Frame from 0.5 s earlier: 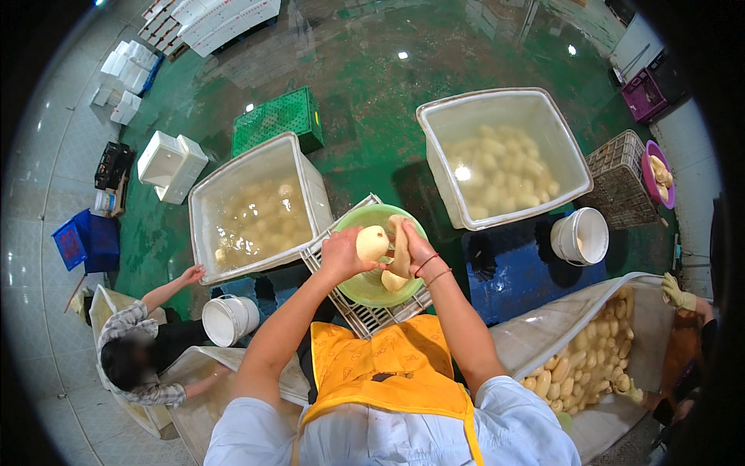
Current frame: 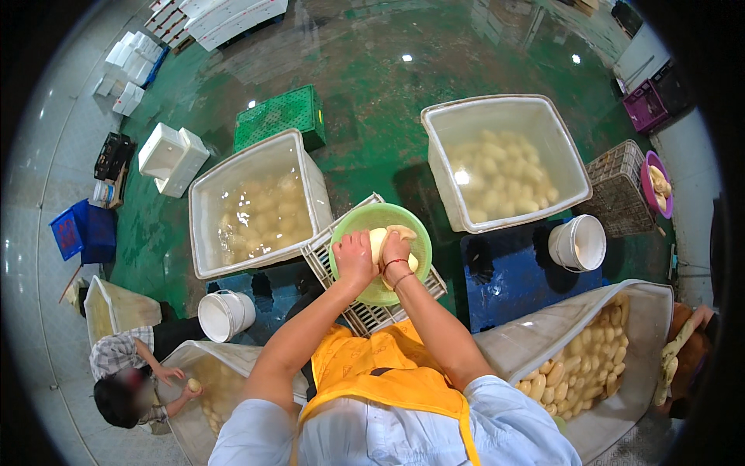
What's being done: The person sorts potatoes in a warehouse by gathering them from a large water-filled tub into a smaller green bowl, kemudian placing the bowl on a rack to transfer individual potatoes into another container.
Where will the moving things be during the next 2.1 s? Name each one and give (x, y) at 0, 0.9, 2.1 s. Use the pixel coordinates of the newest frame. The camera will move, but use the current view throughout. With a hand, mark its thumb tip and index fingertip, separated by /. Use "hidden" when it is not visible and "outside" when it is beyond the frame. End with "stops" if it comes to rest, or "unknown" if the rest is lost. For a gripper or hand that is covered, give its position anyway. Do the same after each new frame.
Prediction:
large peeled potato: (376, 243) (355, 233) (373, 250)
tan wiping cloth: (402, 234) (384, 225) (399, 255)
left hand: (375, 261)/(367, 232) (334, 220)/(363, 220) (377, 274)/(366, 237)
right hand: (395, 230)/(388, 233) (379, 225)/(376, 212) (392, 216)/(382, 223)

